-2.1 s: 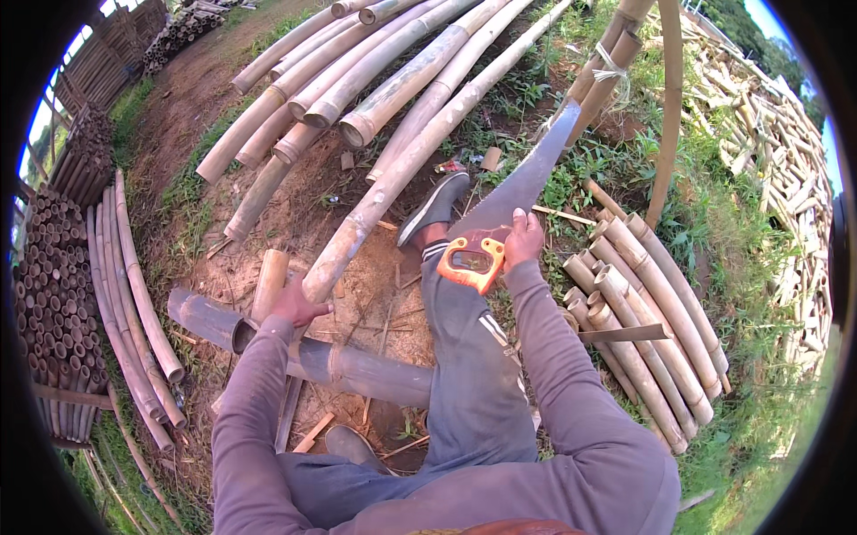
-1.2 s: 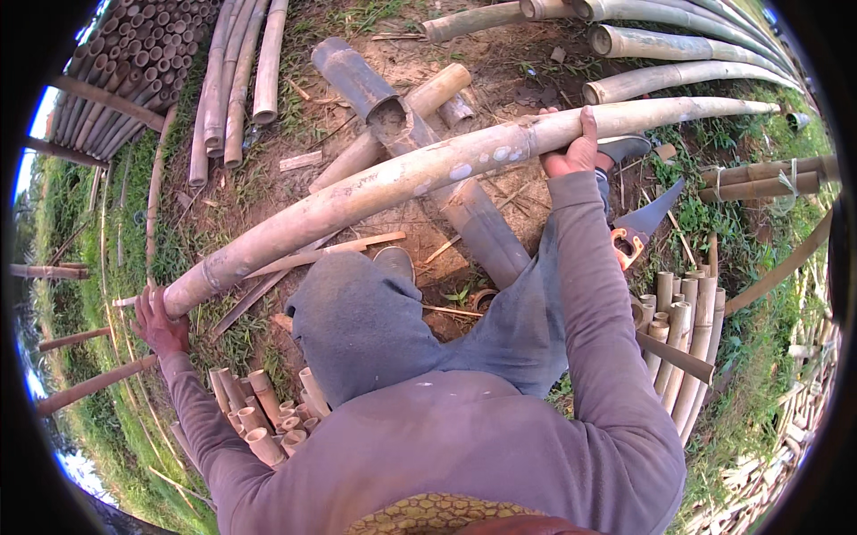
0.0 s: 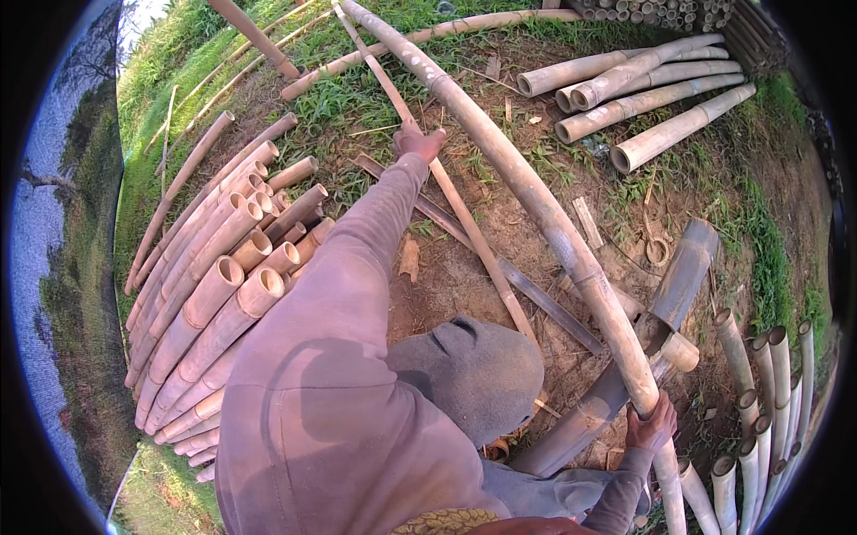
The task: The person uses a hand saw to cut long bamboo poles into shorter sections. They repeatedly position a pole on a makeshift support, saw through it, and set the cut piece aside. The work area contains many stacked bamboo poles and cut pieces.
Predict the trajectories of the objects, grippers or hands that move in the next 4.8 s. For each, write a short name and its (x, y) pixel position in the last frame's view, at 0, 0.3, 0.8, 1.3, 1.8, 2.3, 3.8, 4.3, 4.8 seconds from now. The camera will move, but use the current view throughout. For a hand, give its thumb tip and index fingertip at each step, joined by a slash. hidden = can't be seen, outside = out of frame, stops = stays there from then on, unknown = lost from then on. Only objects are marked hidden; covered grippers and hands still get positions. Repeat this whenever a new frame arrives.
hand saw with orange handle: (600, 531) (600, 531) (600, 531) (600, 531) (600, 531) (600, 531) (587, 521) (566, 533) (612, 514)
long bamboo pole: (560, 234) (587, 246) (638, 294) (607, 257) (607, 257) (607, 257) (672, 360) (673, 371) (672, 361)
thin bamboo measuring strip: (435, 167) (448, 177) (444, 215) (458, 182) (485, 177) (501, 190) (628, 263) (621, 247) (588, 209)
left hand: (445, 132)/(405, 123) (454, 177)/(452, 178) (425, 170)/(429, 184) (463, 184)/(457, 184) (497, 188)/(491, 189) (509, 198)/(504, 198) (605, 242)/(628, 240) (616, 263)/(635, 258) (615, 261)/(627, 252)
right hand: (633, 412)/(663, 391) (637, 392)/(670, 368) (639, 365)/(676, 351) (559, 383)/(582, 371) (588, 391)/(609, 378) (596, 398)/(618, 386) (575, 515)/(573, 521) (544, 527)/(535, 530) (546, 531)/(564, 534)

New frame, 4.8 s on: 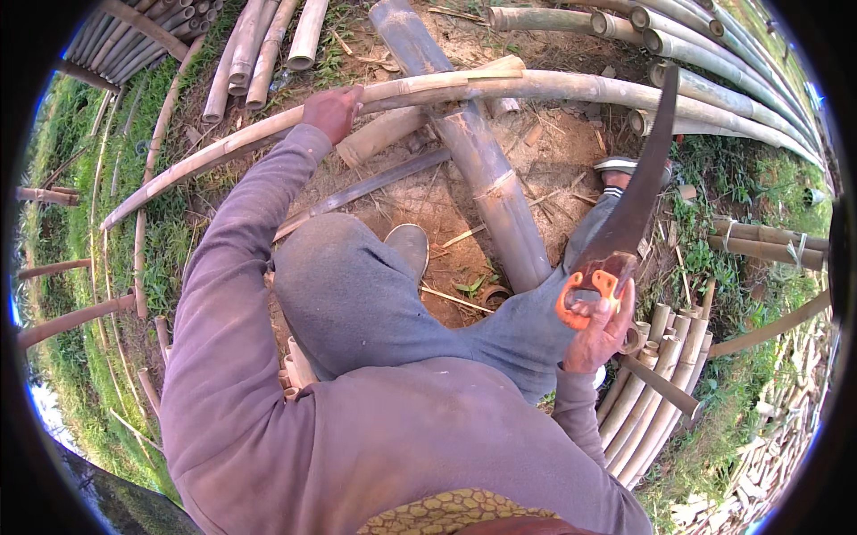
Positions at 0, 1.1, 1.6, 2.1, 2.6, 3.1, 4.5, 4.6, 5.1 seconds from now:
hand saw with orange handle: (629, 221) (491, 222) (496, 223) (495, 220) (495, 222) (576, 228) (508, 130) (506, 126) (499, 138)
long bamboo pole: (489, 86) (475, 90) (475, 89) (473, 89) (474, 88) (468, 87) (489, 83) stops
thin bamboo measuring strip: (308, 112) (296, 119) (296, 119) (296, 117) (295, 118) (296, 194) (314, 239) stops
left hand: (359, 106)/(359, 91) (361, 107)/(361, 92) (358, 105)/(361, 88) (357, 105)/(359, 88) (356, 104)/(358, 87) (370, 177)/(369, 144) (472, 85)/(459, 75) (477, 85)/(461, 76) (480, 83)/(460, 74)
right hand: (599, 302)/(623, 283) (497, 298)/(516, 274) (500, 303)/(520, 279) (500, 295)/(517, 271) (499, 294)/(517, 271) (547, 318)/(586, 293) (515, 214)/(546, 194) (511, 215)/(542, 194) (503, 216)/(532, 194)

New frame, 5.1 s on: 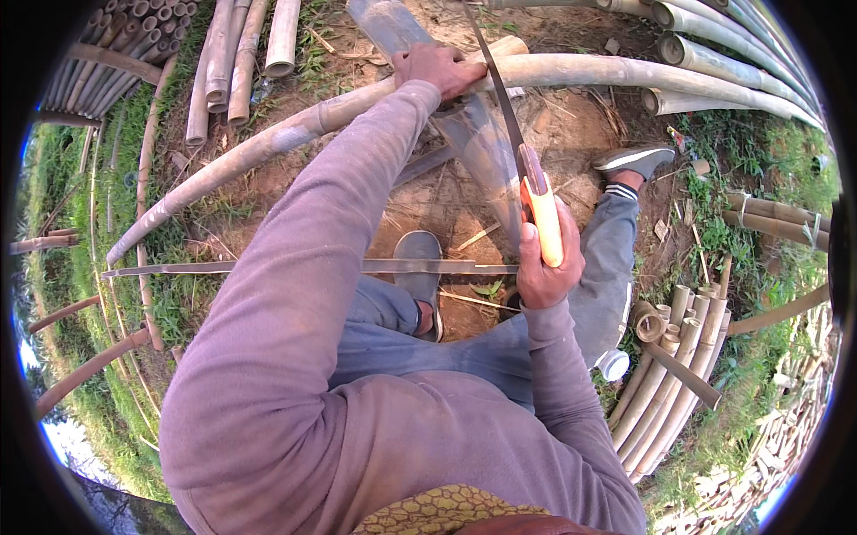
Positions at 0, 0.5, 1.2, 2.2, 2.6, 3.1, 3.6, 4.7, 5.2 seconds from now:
hand saw with orange handle: (517, 140) (506, 96) (506, 93) (498, 69) (510, 119) (524, 173) (529, 208) (533, 210) (522, 161)
long bamboo pole: (493, 72) (487, 73) (472, 75) stops
left hand: (482, 70)/(458, 60) (484, 72)/(458, 59) (439, 78)/(417, 33) (387, 115)/(376, 87) (387, 119)/(378, 92) (384, 117)/(373, 91) (385, 120)/(375, 93) (382, 118)/(376, 87) (381, 118)/(374, 87)
right hand: (525, 226)/(555, 199) (524, 167)/(546, 141) (519, 178)/(541, 158) (510, 134)/(522, 137) (521, 197)/(532, 197) (534, 258)/(539, 261) (533, 309)/(541, 304) (535, 312)/(544, 309) (535, 252)/(543, 251)

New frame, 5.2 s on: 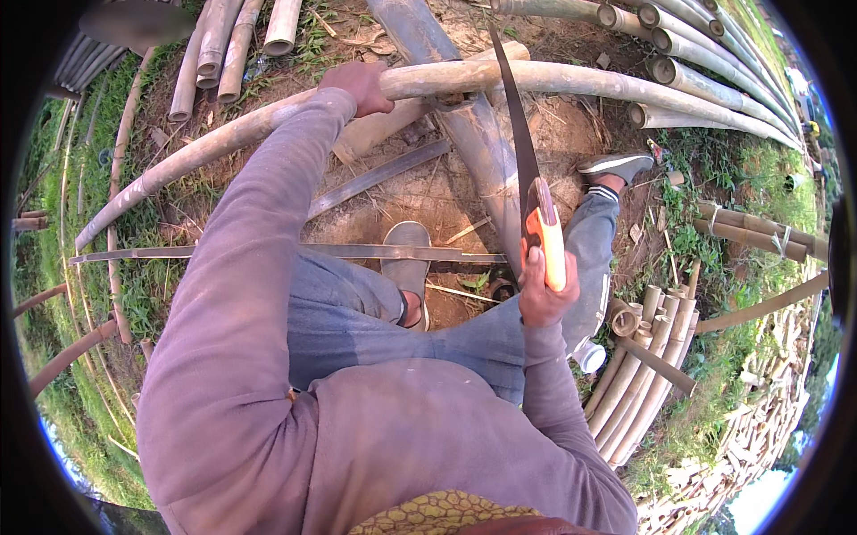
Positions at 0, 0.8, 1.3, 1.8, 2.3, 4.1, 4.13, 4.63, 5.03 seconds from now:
hand saw with orange handle: (528, 163) (527, 178) (528, 215) (526, 188) (522, 150) (524, 203) (524, 201) (522, 185) (510, 61)
right hand: (534, 249)/(540, 248) (530, 248)/(537, 248) (528, 303)/(535, 299) (526, 283)/(536, 277) (526, 231)/(536, 229) (527, 269)/(535, 262) (528, 258)/(536, 252) (522, 264)/(533, 259) (521, 109)/(530, 115)

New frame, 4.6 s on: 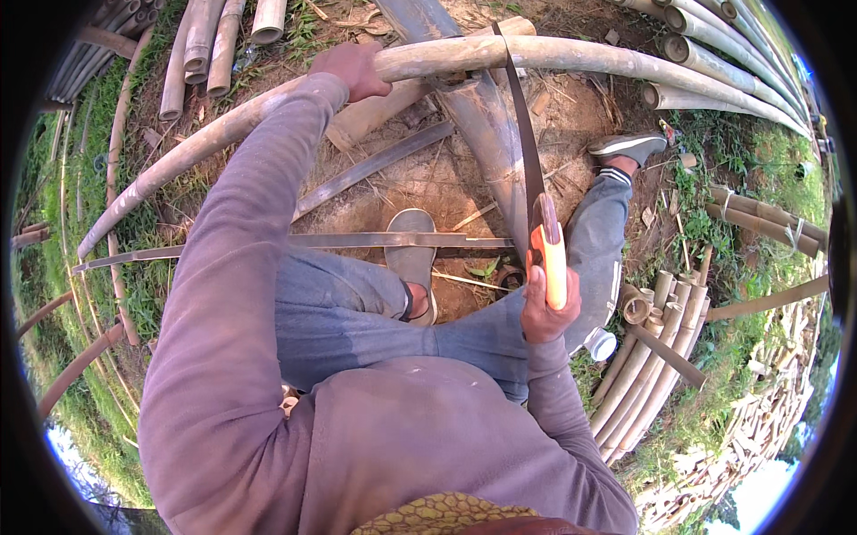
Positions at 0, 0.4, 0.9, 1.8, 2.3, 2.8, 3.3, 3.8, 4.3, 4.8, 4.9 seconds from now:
hand saw with orange handle: (533, 171) (515, 39) (517, 40) (538, 186) (531, 168) (523, 122) (513, 60) (510, 34) (516, 44) (560, 153) (554, 148)
long bamboo pole: (479, 52) (483, 52) (490, 55) (480, 52) (479, 51) (488, 50) (486, 50) (485, 57) (488, 53) (676, 99) (676, 99)
left hand: (384, 88)/(376, 60) (391, 85)/(382, 57) (394, 85)/(386, 56) (386, 88)/(378, 60) (384, 88)/(374, 60) (384, 85)/(376, 53) (389, 84)/(379, 57) (392, 84)/(382, 57) (394, 84)/(385, 56) (390, 106)/(383, 72) (394, 139)/(387, 101)
right hand: (533, 256)/(544, 250) (530, 89)/(540, 95) (532, 84)/(542, 93) (537, 257)/(546, 253) (533, 246)/(544, 241) (529, 195)/(542, 193) (526, 120)/(538, 125) (522, 71)/(537, 80) (530, 91)/(535, 100) (534, 231)/(566, 217) (529, 225)/(570, 204)

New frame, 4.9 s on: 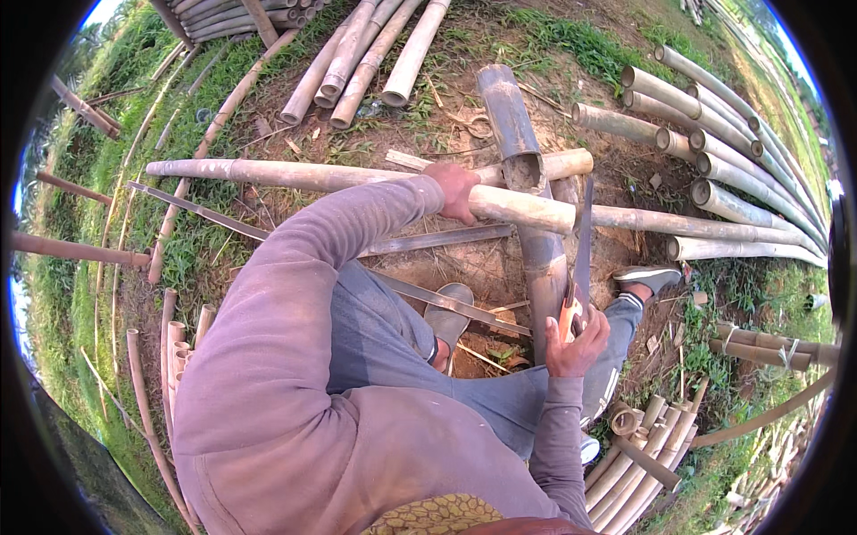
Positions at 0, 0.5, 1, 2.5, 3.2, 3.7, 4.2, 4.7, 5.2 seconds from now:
hand saw with orange handle: (583, 261) (585, 268) (585, 268) (585, 268) (619, 279) (659, 327) (658, 352) (636, 277) (565, 216)
long bamboo pole: (683, 226) (683, 226) (683, 226) (683, 226) (679, 228) (701, 228) (693, 237) (648, 209) (634, 198)
bamboo pole section: (341, 179) (367, 225) (437, 175) (395, 14) stops
thin bamboo measuring strip: (378, 278) (378, 278) (378, 278) (361, 256) (438, 292) stops
left hand: (467, 222)/(469, 192) (269, 166)/(246, 174) (401, 101)/(388, 108) (463, 151)/(465, 124) (540, 223)/(543, 198) (554, 198)/(564, 166) (463, 177)/(473, 148) (453, 182)/(455, 154) (496, 179)/(492, 151)
right hand: (550, 313)/(585, 301) (611, 336)/(641, 304) (555, 431)/(585, 404) (508, 318)/(521, 307) (594, 327)/(606, 329) (631, 339)/(644, 342) (644, 353)/(657, 358) (589, 351)/(625, 340) (544, 291)/(575, 273)

